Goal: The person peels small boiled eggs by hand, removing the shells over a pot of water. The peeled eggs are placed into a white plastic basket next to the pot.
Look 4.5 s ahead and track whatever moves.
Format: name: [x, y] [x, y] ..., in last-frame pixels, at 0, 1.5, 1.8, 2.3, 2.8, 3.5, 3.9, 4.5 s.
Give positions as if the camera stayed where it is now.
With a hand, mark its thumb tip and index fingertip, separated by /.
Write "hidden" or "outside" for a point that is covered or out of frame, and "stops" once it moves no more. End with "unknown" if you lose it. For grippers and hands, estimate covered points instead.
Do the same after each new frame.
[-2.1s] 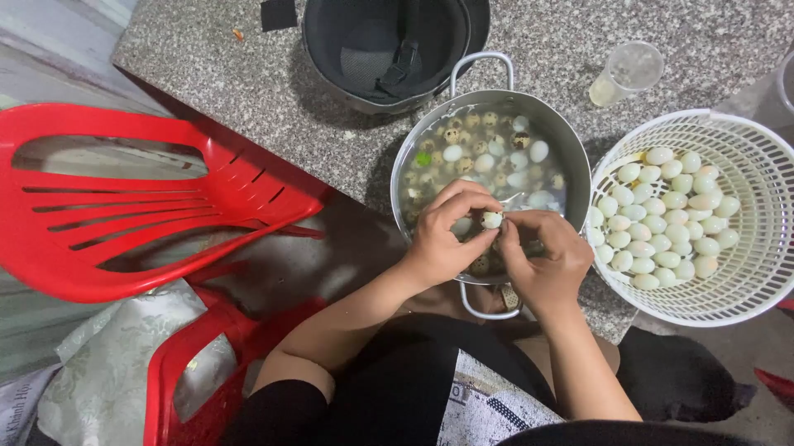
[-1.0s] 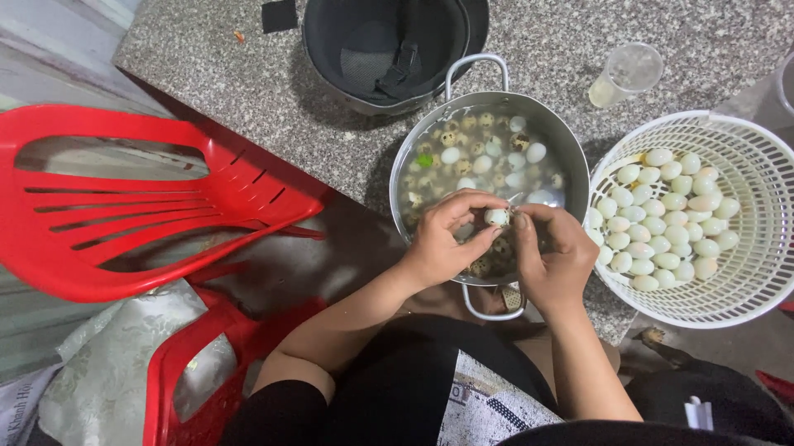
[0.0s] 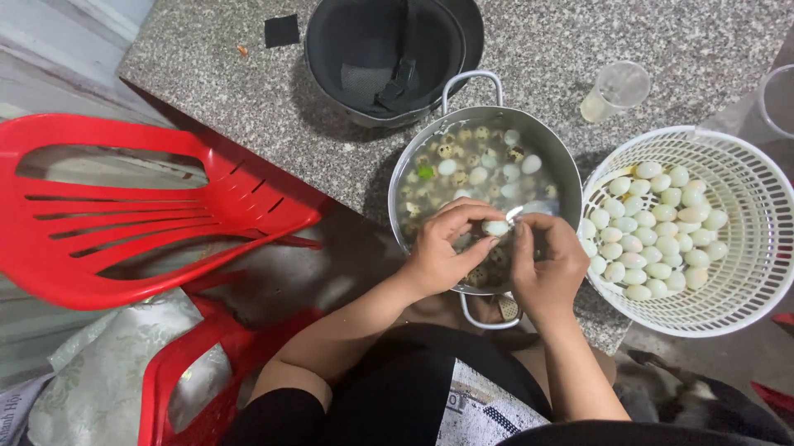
right hand: [526, 220]/[520, 220] [501, 231]/[504, 225] [515, 226]/[508, 224] [516, 227]/[512, 224] [529, 223]/[524, 217] [505, 232]/[510, 224] stops

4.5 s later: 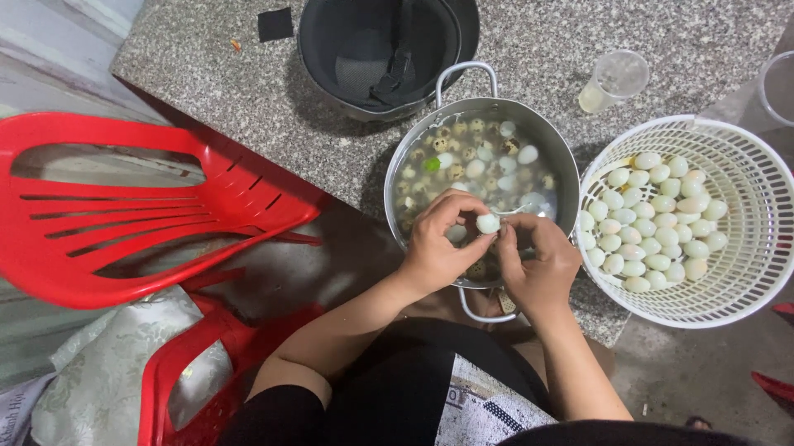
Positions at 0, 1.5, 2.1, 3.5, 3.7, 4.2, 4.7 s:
left hand: [493, 228]/[486, 213] [496, 236]/[499, 209] [497, 236]/[501, 208] [494, 237]/[494, 210] [498, 238]/[495, 212] [496, 235]/[502, 207] [494, 231]/[507, 206]
right hand: [505, 224]/[504, 222] [524, 220]/[517, 215] [511, 223]/[505, 219] [505, 223]/[507, 217] [519, 220]/[512, 218] [528, 216]/[512, 217] [533, 215]/[523, 213]

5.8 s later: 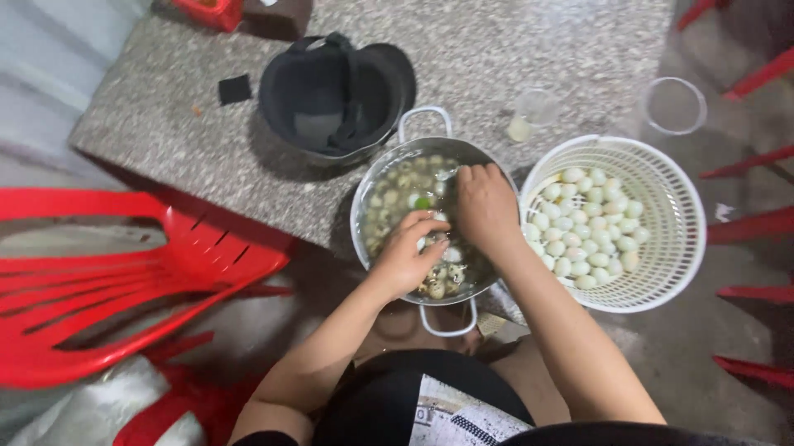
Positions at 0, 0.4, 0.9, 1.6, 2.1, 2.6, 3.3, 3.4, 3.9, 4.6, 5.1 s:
small quail egg: hidden [449, 223] [460, 232] hidden hidden [458, 244] [438, 238] [440, 239] [437, 236] [441, 237] [448, 238]
right hand: [467, 196]/[465, 188] [445, 243]/[452, 216] [456, 237]/[457, 217] [447, 276]/[453, 268] [445, 278]/[436, 285] [470, 226]/[463, 235] [447, 245]/[450, 235] [453, 240]/[454, 233] [450, 236]/[446, 234] [455, 240]/[450, 229] [463, 232]/[459, 233]

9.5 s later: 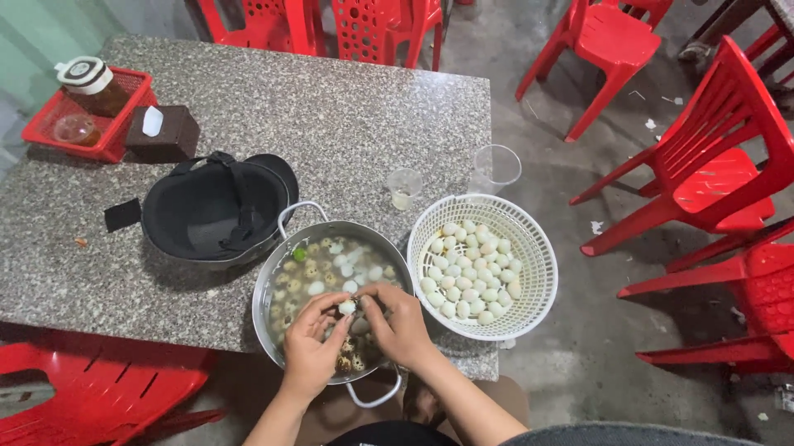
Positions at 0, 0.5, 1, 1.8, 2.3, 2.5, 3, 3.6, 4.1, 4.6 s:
right hand: [365, 298]/[354, 299] [357, 304]/[351, 297] [361, 300]/[356, 299] [369, 294]/[366, 293] [349, 306]/[349, 301] [359, 300]/[353, 301] [364, 294]/[358, 295] [355, 303]/[354, 296] [366, 293]/[360, 293] [368, 291]/[363, 291]

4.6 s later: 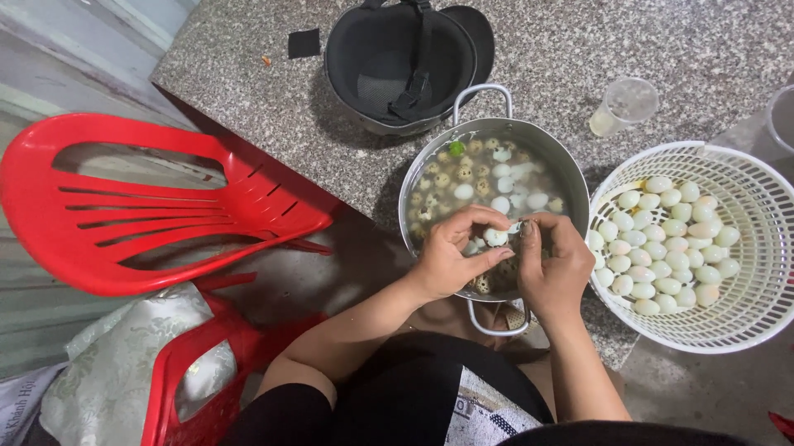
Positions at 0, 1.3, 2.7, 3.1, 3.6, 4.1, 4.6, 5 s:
left hand: [511, 251]/[510, 222] [500, 240]/[507, 223] [500, 239]/[508, 221] [498, 238]/[505, 219] stops
right hand: [534, 224]/[527, 221] [521, 224]/[522, 214] [504, 231]/[507, 224] [512, 227]/[508, 220] [509, 224]/[508, 225] [511, 227]/[506, 225] [523, 225]/[518, 220] [507, 230]/[505, 222]

